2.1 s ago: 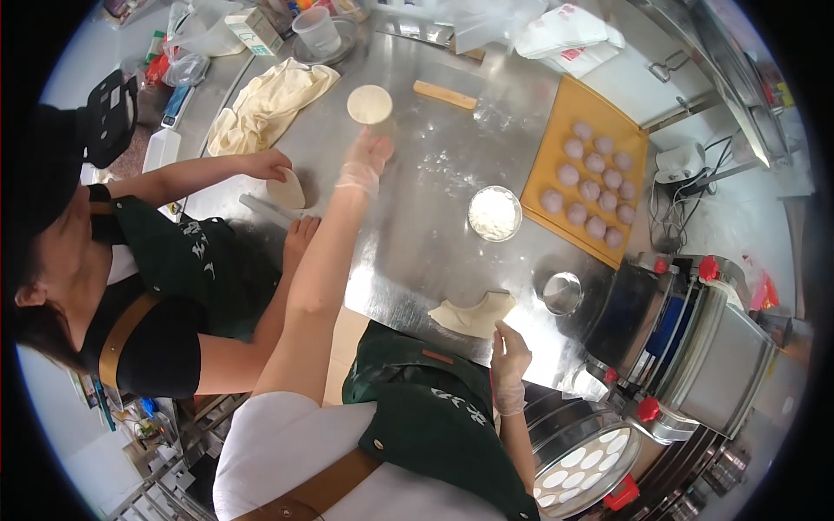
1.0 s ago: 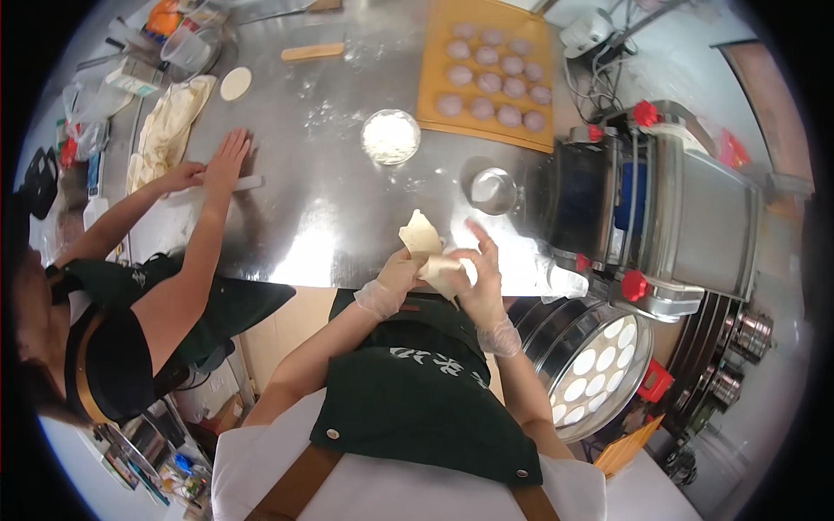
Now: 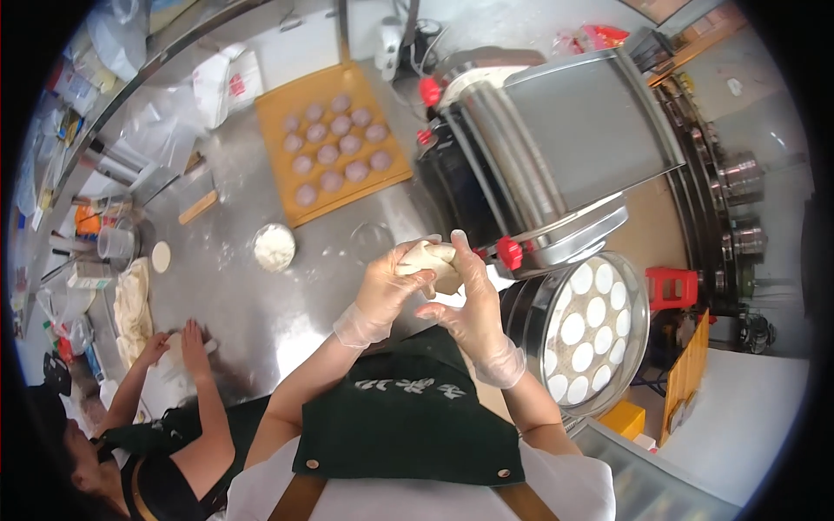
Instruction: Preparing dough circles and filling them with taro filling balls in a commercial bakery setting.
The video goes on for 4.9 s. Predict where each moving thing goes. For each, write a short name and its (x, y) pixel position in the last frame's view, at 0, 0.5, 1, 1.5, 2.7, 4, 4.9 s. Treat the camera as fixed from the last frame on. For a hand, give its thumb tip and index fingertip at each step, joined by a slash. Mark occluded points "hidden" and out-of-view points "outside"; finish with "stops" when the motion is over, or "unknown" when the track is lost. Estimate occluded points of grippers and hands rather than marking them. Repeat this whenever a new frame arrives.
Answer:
pale dough sheet: (430, 263) (546, 143) (535, 148) (541, 157) (458, 186) (504, 165) (541, 157)
left hand: (438, 276)/(439, 243) (477, 128)/(477, 104) (426, 166)/(433, 161) (468, 165)/(483, 169) (451, 184)/(451, 178) (412, 167)/(427, 159) (443, 175)/(459, 181)
right hand: (429, 293)/(451, 245) (557, 148)/(572, 124) (559, 140)/(573, 117) (574, 144)/(587, 120) (471, 220)/(478, 208) (519, 172)/(524, 163) (572, 146)/(584, 124)

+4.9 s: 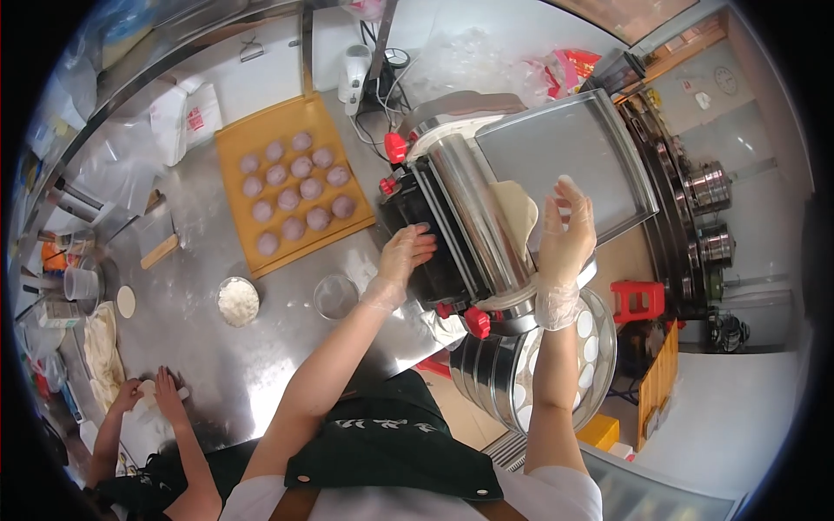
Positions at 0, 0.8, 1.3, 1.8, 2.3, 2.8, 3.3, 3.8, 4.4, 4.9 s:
pale dough sheet: (516, 215) (454, 234) (442, 243) (380, 265) (555, 212) (531, 214) (531, 214) (472, 240) (438, 260) (340, 313)
left hand: (411, 225)/(427, 228) (448, 232)/(451, 226) (428, 240)/(429, 228) (350, 255)/(353, 244) (326, 298)/(331, 288) (408, 250)/(416, 245) (448, 227)/(463, 230) (443, 247)/(443, 242) (412, 259)/(408, 251) (334, 315)/(327, 301)
right hand: (549, 204)/(563, 181) (493, 334)/(498, 319) (438, 257)/(431, 240) (401, 273)/(395, 259) (567, 196)/(561, 179) (572, 182)/(578, 162) (582, 228)/(597, 204) (422, 330)/(413, 318) (459, 257)/(446, 241) (400, 295)/(383, 279)

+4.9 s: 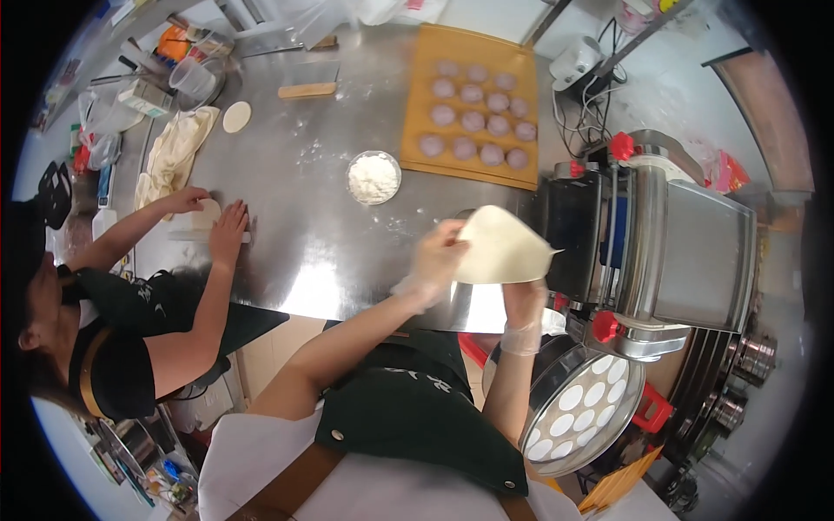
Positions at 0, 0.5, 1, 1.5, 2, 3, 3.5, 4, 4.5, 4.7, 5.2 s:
pale dough sheet: (500, 247) (369, 248) (369, 248) (369, 248) (369, 248) (369, 248) (369, 248) (369, 248) (369, 248) (369, 248) (381, 253)
metal ring cutter: (475, 232) (475, 232) (477, 234) (479, 237) (493, 243) (372, 245) (357, 239) (363, 240) (375, 243) (372, 243) (465, 228)
left hand: (467, 246)/(467, 230) (363, 199)/(362, 189) (372, 213)/(375, 209) (389, 286)/(371, 245) (390, 263)/(366, 227) (356, 255)/(351, 249) (396, 250)/(389, 221) (399, 251)/(395, 229) (356, 241)/(358, 210) (360, 244)/(365, 216) (363, 231)/(362, 220)
right hand: (537, 266)/(525, 244) (487, 250)/(497, 238) (492, 245)/(508, 238) (495, 242)/(505, 244) (504, 249)/(509, 256) (398, 244)/(405, 246) (341, 257)/(339, 222) (358, 246)/(356, 218) (393, 248)/(395, 229) (395, 245)/(394, 229) (481, 236)/(491, 222)

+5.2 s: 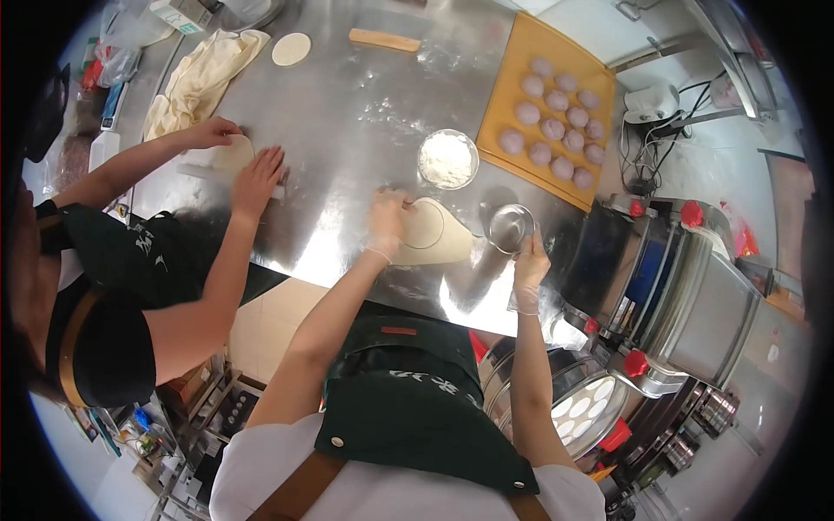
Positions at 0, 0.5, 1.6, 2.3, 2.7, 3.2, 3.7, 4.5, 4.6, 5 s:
pale dough sheet: (439, 242) (429, 262) (408, 254) (434, 253) (441, 253) (454, 251) (484, 274) (556, 299) (562, 301) (571, 310)
round dough wrapper: (420, 224) (420, 224) (289, 82) (284, 58) stops
left hand: (409, 208)/(410, 196) (449, 289)/(451, 277) (289, 83)/(286, 78) (386, 253)/(394, 252) (415, 266)/(415, 249) (429, 247)/(429, 232) (480, 258)/(491, 245) (546, 276)/(562, 265) (555, 288)/(571, 268) (569, 306)/(583, 277)
right hand: (527, 240)/(538, 228) (444, 218)/(450, 210) (429, 249)/(435, 226) (462, 248)/(470, 225) (460, 233)/(464, 226) (454, 247)/(459, 233) (510, 297)/(520, 277) (551, 315)/(555, 307) (550, 304)/(557, 300) (567, 302)/(573, 290)

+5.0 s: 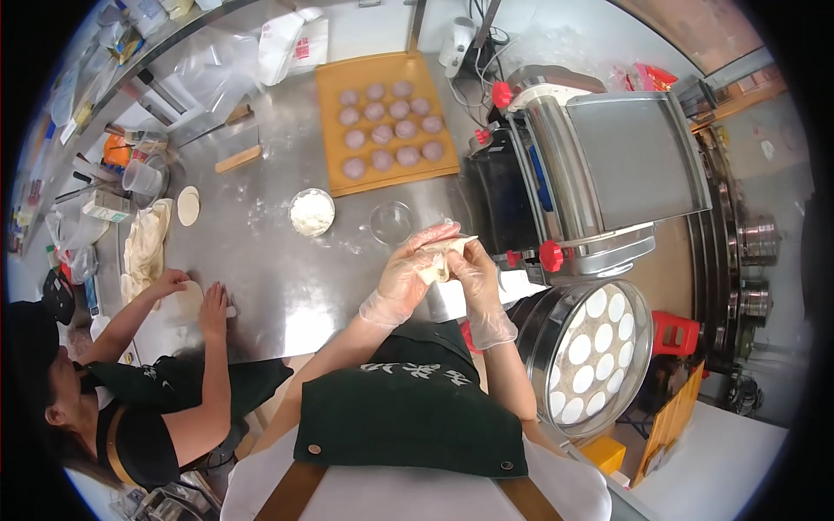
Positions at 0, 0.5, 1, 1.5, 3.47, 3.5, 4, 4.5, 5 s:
pale dough sheet: (440, 258) (607, 178) (599, 185) (593, 187) (473, 231) (472, 233) (494, 231) (602, 199) (595, 190)
left hand: (436, 256)/(446, 225) (462, 242)/(469, 217) (472, 218)/(477, 208) (523, 188)/(533, 193) (471, 235)/(477, 220) (468, 234)/(474, 220) (479, 202)/(484, 199) (475, 195)/(487, 197) (520, 203)/(526, 201)
right hand: (451, 255)/(454, 242) (614, 177)/(621, 169) (606, 180)/(617, 168) (635, 182)/(645, 169) (490, 230)/(494, 222) (491, 227)/(494, 219) (513, 229)/(524, 214) (619, 193)/(624, 183) (645, 190)/(658, 174)

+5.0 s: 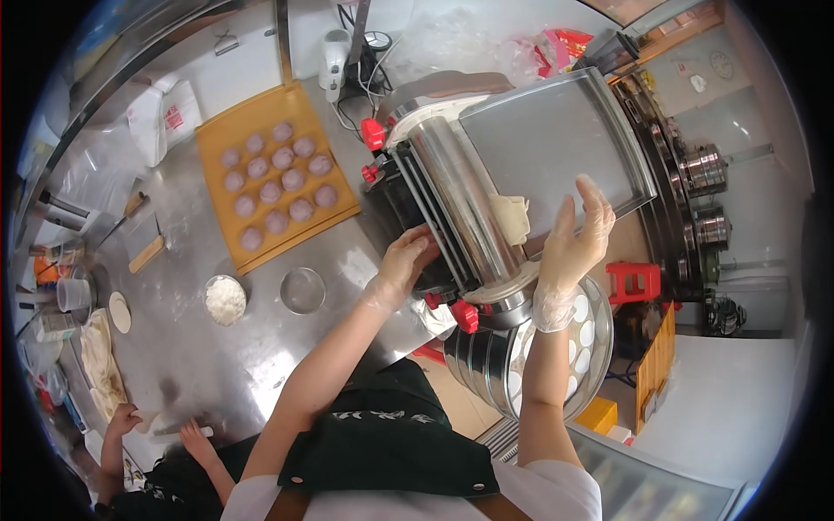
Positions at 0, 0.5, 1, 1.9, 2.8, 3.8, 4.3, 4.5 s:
pale dough sheet: (509, 218) (509, 218) (442, 247) (380, 280) (509, 204) (438, 236) (296, 342) (273, 353)
left hand: (427, 235)/(435, 227) (448, 229)/(458, 227) (441, 240)/(448, 226) (353, 304)/(354, 277) (391, 247)/(398, 235) (428, 237)/(432, 219) (295, 354)/(287, 337) (276, 361)/(249, 350)
right hand: (570, 201)/(584, 181) (579, 213)/(590, 191) (567, 248)/(573, 227) (412, 282)/(413, 259) (556, 187)/(568, 159) (425, 353)/(418, 335) (329, 337)/(328, 327) (333, 319)/(336, 303)

